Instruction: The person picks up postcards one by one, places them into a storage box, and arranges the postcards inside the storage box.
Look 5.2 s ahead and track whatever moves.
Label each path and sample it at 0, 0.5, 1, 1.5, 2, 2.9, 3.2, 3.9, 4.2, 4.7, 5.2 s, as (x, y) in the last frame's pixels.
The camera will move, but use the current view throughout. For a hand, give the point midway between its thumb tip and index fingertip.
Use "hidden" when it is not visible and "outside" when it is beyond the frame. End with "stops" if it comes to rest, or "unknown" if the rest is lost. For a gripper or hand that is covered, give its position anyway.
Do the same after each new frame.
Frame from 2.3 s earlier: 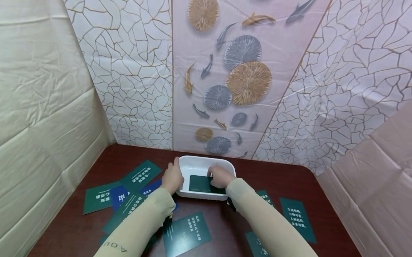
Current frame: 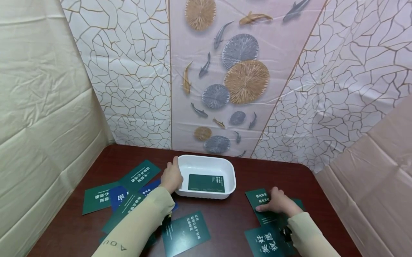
green postcard with three text lines: (263, 205) (263, 205) (264, 205) (268, 200) (273, 196) (265, 182) (255, 172) (231, 163) (220, 166) (210, 171) (206, 179)
right hand: (268, 199) (268, 202) (270, 201) (275, 192) (280, 184) (272, 168) (264, 160) (239, 153) (227, 154) (213, 160) (209, 168)

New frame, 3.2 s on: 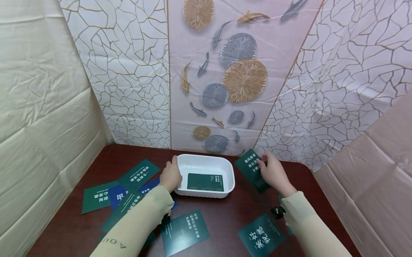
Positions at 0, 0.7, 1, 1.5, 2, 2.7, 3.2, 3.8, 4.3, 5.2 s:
green postcard with three text lines: (254, 171) (230, 162) (219, 165) (209, 170) (205, 178) (204, 181) stops
right hand: (263, 159) (237, 152) (226, 153) (212, 159) (208, 167) (205, 174) (205, 176) (205, 177) (205, 176) (236, 157)

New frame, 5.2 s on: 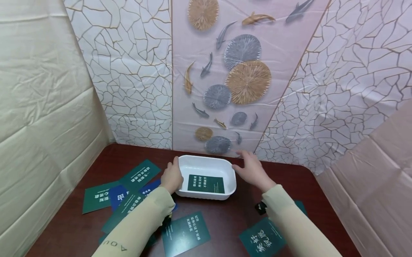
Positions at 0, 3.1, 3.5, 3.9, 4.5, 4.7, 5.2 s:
green postcard with four text lines: (301, 208) (297, 222) (297, 222) (298, 223) (297, 212) (297, 209) (286, 183)
right hand: (238, 158) (294, 206) (297, 206) (294, 204) (297, 194) (298, 188) (288, 165)

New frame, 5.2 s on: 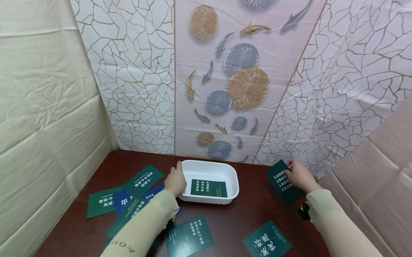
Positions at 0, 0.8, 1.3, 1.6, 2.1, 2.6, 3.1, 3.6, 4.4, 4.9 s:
green postcard with four text lines: (286, 182) (246, 163) (227, 165) (218, 171) (213, 175) (215, 180) (216, 180) (212, 180) (205, 184) (205, 187)
right hand: (288, 168) (250, 151) (232, 154) (223, 161) (216, 166) (215, 169) (217, 171) (216, 169) (209, 176) (209, 179)

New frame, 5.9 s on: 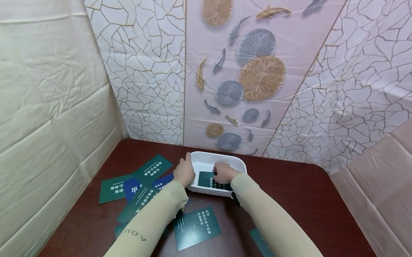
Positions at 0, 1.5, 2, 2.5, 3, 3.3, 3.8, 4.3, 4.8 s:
green postcard with four large characters: (260, 243) (260, 243) (260, 243) (260, 243) (260, 243) (260, 243) (260, 243) (283, 244) (280, 244)
right hand: (217, 174) (213, 174) (217, 175) (217, 175) (234, 166) (250, 172) (267, 213) (270, 227) (269, 231)

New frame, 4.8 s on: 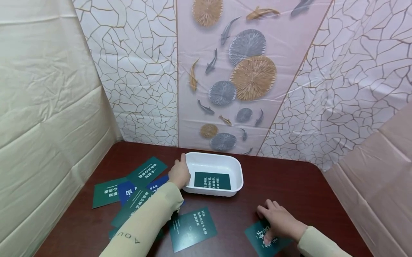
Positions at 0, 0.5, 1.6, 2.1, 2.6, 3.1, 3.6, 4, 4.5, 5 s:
green postcard with four large characters: (268, 237) (268, 235) (272, 237) (274, 239) (275, 241) (275, 233) (266, 195) (241, 173) (224, 167) (216, 173)
right hand: (264, 229) (264, 229) (265, 229) (268, 229) (270, 224) (267, 206) (263, 176) (246, 160) (227, 156) (219, 164)

